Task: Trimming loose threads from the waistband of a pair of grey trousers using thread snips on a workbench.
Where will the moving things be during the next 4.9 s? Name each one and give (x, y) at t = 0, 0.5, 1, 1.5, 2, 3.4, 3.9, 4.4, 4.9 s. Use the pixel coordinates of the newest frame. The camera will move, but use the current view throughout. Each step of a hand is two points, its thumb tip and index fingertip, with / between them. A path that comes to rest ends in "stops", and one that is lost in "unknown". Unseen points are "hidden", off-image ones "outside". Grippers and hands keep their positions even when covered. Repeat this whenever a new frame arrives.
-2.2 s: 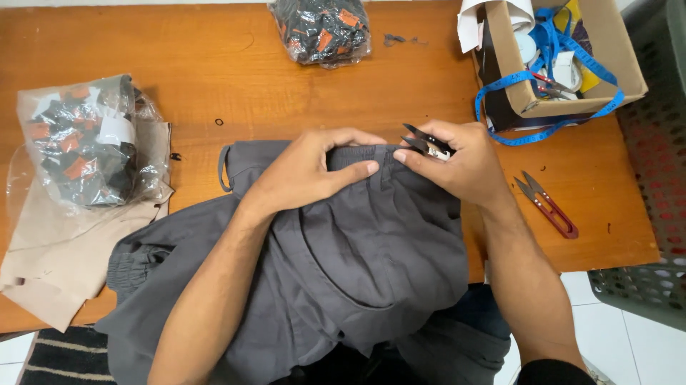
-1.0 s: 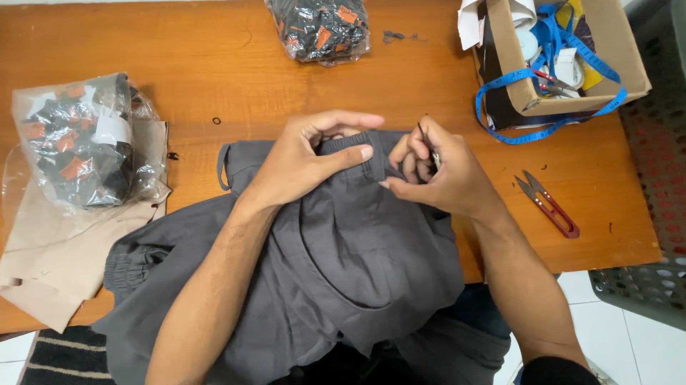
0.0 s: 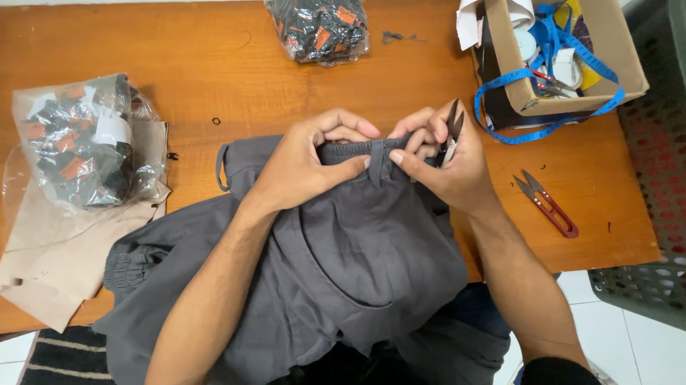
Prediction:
black and white thread snips: (450, 137) (451, 140) (448, 134) (447, 131) (441, 130) (442, 144) (443, 166) stops
left hand: (369, 161)/(377, 130) (382, 170)/(384, 145) (385, 175)/(387, 142) (384, 160)/(389, 141) (383, 153)/(393, 149) (378, 157)/(392, 173) (381, 161)/(392, 183) stops
right hand: (394, 154)/(437, 138) (391, 158)/(437, 142) (395, 158)/(436, 137) (398, 155)/(437, 129) (404, 148)/(434, 130) (445, 137)/(426, 121) (417, 173)/(410, 162) (409, 174)/(403, 167) (408, 174)/(403, 169)

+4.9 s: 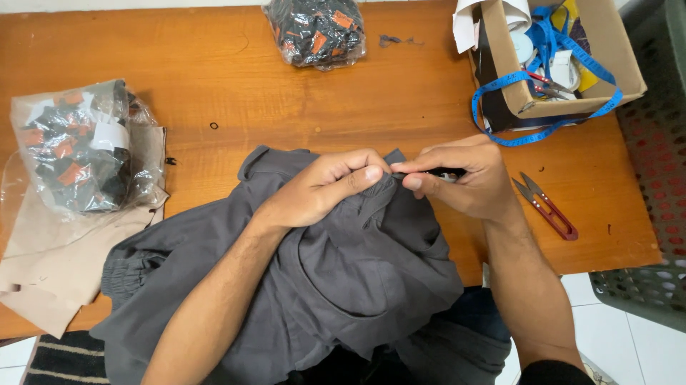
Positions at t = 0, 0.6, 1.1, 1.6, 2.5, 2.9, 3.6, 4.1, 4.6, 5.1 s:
black and white thread snips: (433, 172) (423, 161) (431, 159) (408, 162) (431, 151) (427, 145) (432, 153) stops
left hand: (376, 168)/(382, 191) (375, 165)/(378, 164) (377, 162)/(378, 150) (364, 145)/(356, 129) (375, 153)/(379, 136) (379, 148)/(376, 138) (383, 150)/(385, 135) stops
right hand: (401, 178)/(396, 174) (399, 171)/(392, 159) (396, 160)/(400, 152) (370, 174)/(384, 135) (398, 150)/(398, 136) (406, 138)/(402, 121) (397, 149)/(395, 139) (393, 154)/(394, 142) stops

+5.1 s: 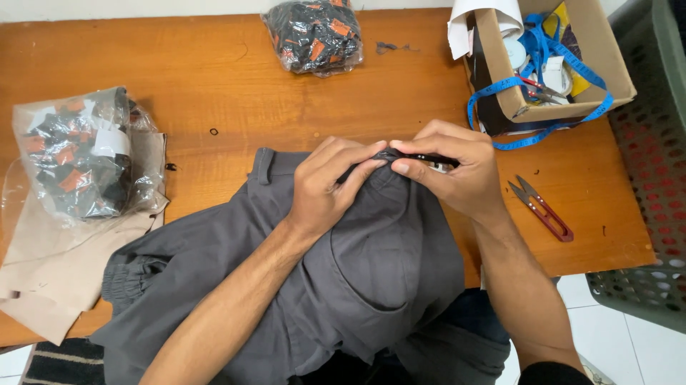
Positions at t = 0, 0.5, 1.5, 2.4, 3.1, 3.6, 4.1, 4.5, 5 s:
black and white thread snips: (427, 158) (425, 162) (430, 158) (428, 160) (422, 143) (426, 155) stops
right hand: (392, 159)/(394, 147) (390, 165)/(394, 151) (400, 153)/(399, 148) (392, 157)/(392, 150) (416, 139)/(407, 122) (393, 159)/(394, 145) (392, 159)/(393, 149) (397, 155)/(396, 143) (397, 157)/(395, 143)

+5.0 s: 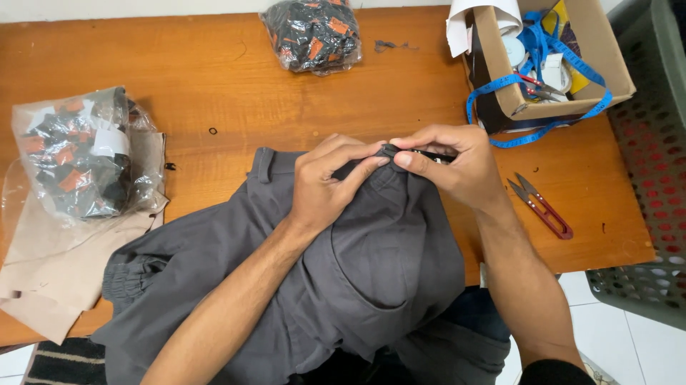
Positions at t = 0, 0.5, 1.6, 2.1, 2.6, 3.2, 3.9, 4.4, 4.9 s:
black and white thread snips: (428, 155) (428, 156) (431, 156) (423, 151) (427, 152) (416, 150) (432, 127) (405, 150) (409, 150)
left hand: (383, 157)/(384, 145) (384, 158)/(385, 145) (386, 159)/(387, 146) (384, 160)/(386, 146) (384, 160)/(387, 146) (384, 162)/(387, 147) (378, 159)/(373, 134) (378, 157)/(361, 106) (384, 158)/(365, 101)
right hand: (396, 155)/(394, 141) (391, 157)/(392, 145) (398, 154)/(396, 144) (406, 150)/(402, 140) (400, 151)/(396, 144) (411, 144)/(406, 145) (394, 145)/(421, 137) (397, 149)/(393, 136) (393, 149)/(388, 137)

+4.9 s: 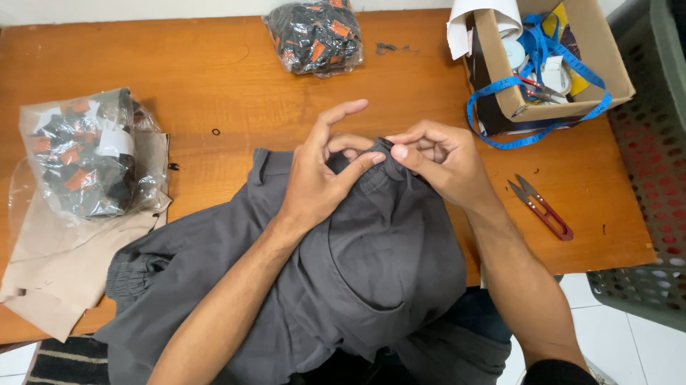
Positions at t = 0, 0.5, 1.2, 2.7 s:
black and white thread snips: (409, 150) (408, 150) (403, 146) (430, 136)
left hand: (385, 158)/(366, 102) (384, 159)/(365, 107) (383, 159)/(364, 108) (367, 160)/(371, 139)
right hand: (394, 149)/(389, 138) (392, 146)/(388, 139) (399, 142)/(390, 138) (395, 149)/(405, 153)

